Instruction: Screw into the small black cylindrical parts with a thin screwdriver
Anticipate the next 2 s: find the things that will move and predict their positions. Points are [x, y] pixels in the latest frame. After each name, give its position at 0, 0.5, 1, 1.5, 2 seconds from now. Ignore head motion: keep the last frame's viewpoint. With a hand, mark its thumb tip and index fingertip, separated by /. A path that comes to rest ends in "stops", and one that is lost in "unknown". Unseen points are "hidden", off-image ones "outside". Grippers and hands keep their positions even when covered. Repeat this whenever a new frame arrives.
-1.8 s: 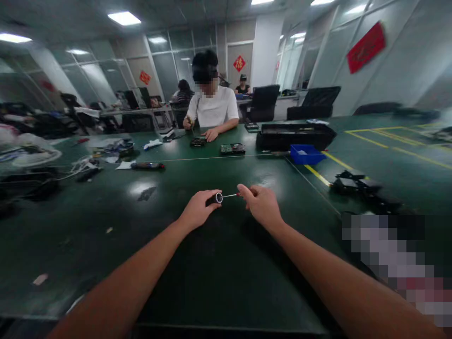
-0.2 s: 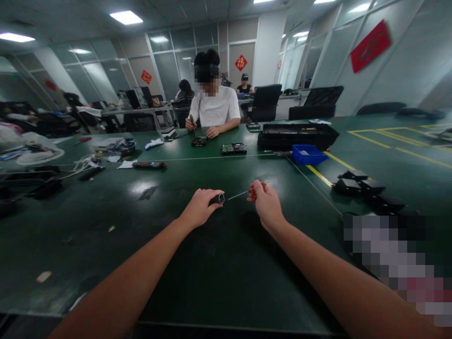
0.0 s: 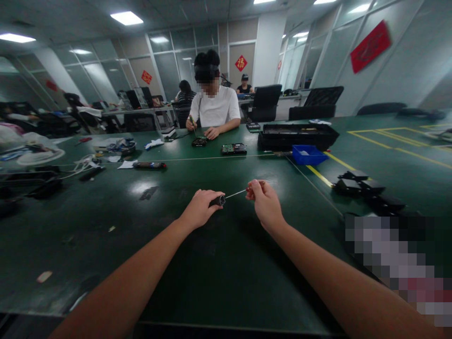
thin screwdriver with red handle: [246, 190] [242, 195] [248, 192] [256, 183] [257, 183]
black cylinder with silver rim: [218, 201] [221, 205] [221, 201] [221, 195] [234, 200]
left hand: [221, 206]/[226, 195] [225, 211]/[229, 198] [226, 206]/[227, 195] [232, 196]/[229, 195] [243, 204]/[241, 202]
right hand: [253, 180]/[248, 185] [244, 186]/[242, 191] [250, 182]/[248, 188] [262, 178]/[258, 179] [264, 178]/[258, 179]

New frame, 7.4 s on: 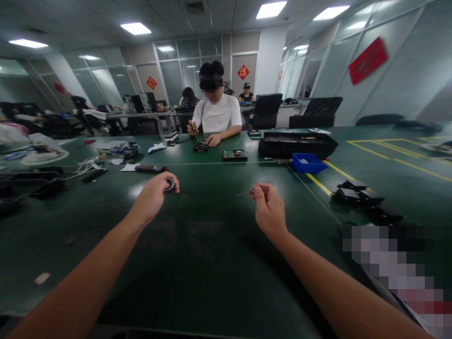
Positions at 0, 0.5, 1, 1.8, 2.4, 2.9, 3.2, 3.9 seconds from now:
thin screwdriver with red handle: [251, 192] [248, 195] [243, 204] [240, 197] [242, 200] [241, 200] [241, 201] [242, 198]
black cylinder with silver rim: [169, 185] [228, 216] [216, 204] stops
left hand: [170, 183]/[175, 185] [228, 217]/[233, 222] [220, 209]/[223, 199] stops
right hand: [256, 187]/[252, 189] [251, 189]/[248, 192] [242, 193]/[244, 201] [243, 192]/[242, 194] [244, 193]/[240, 197] [246, 192]/[240, 192] [244, 191]/[240, 198] [250, 187]/[245, 193]

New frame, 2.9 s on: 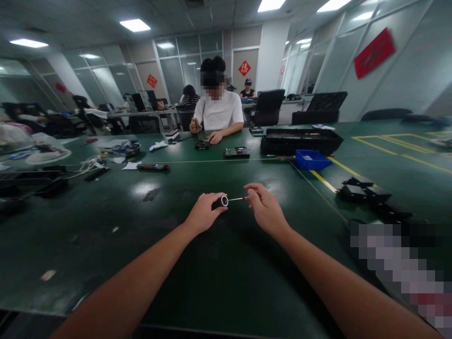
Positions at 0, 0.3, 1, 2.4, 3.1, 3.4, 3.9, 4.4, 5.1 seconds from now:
right hand: [250, 190]/[244, 190] [248, 188]/[243, 196] [254, 184]/[249, 190] [247, 190]/[244, 195] [253, 185]/[247, 191] [259, 184]/[254, 191] [251, 186]/[247, 191] [247, 190]/[244, 197] [259, 183]/[256, 190]

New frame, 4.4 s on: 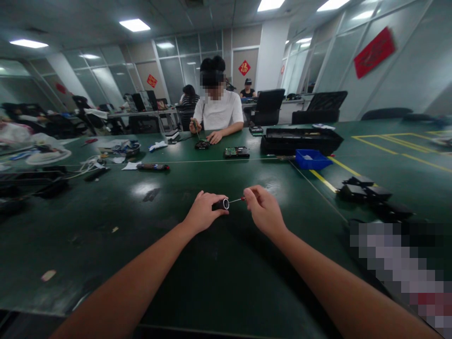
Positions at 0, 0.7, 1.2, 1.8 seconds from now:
thin screwdriver with red handle: [243, 198] [252, 196] [248, 196] [253, 192]
black cylinder with silver rim: [221, 204] [222, 204] [223, 205] [213, 191]
left hand: [227, 212]/[228, 200] [227, 211]/[230, 199] [229, 212]/[231, 201] [223, 191]/[221, 193]
right hand: [246, 190]/[244, 197] [259, 183]/[256, 190] [252, 186]/[249, 192] [256, 184]/[253, 188]

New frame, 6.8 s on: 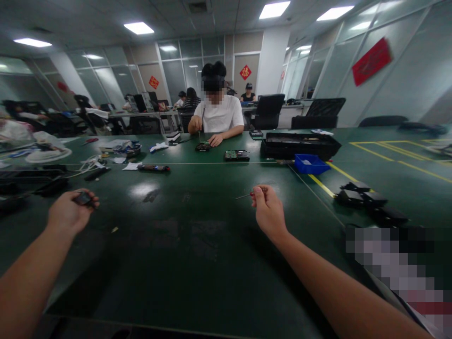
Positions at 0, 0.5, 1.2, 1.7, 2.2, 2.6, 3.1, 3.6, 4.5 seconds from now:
thin screwdriver with red handle: [251, 194] [252, 193] [247, 204] [245, 198] [245, 197] [243, 202] [242, 201] [243, 202] [244, 197]
black cylinder with silver rim: [83, 199] [182, 187] [221, 207] [220, 205] stops
left hand: [86, 195]/[85, 193] [183, 181]/[187, 179] [226, 213]/[228, 205] [225, 210]/[228, 201] [225, 210]/[228, 200] [226, 211]/[229, 201] [224, 210]/[227, 199] stops
right hand: [257, 187]/[252, 190] [258, 186]/[254, 190] [249, 191]/[247, 199] [251, 191]/[248, 193] [251, 190]/[248, 193] [245, 191]/[252, 211] [243, 199]/[240, 199] [245, 196]/[240, 192] [250, 190]/[246, 193]

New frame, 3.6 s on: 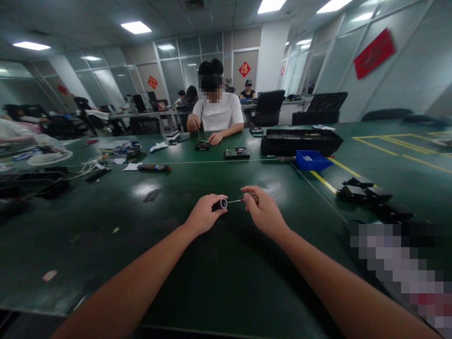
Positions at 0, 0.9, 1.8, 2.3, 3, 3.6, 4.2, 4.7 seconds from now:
thin screwdriver with red handle: [243, 200] [244, 195] [247, 196] [246, 198] [252, 193] stops
black cylinder with silver rim: [220, 204] [219, 202] [223, 206] [225, 208] [216, 196] [211, 193] [206, 190] [118, 188]
left hand: [225, 210]/[229, 198] [225, 208]/[228, 195] [227, 212]/[232, 200] [230, 215]/[233, 201] [224, 197]/[222, 191] [242, 217]/[242, 209] [219, 193]/[216, 194] [121, 176]/[124, 178]
right hand: [245, 194]/[240, 190] [250, 188]/[246, 191] [253, 187]/[249, 191] [247, 191]/[246, 194] [256, 186]/[254, 189] stops

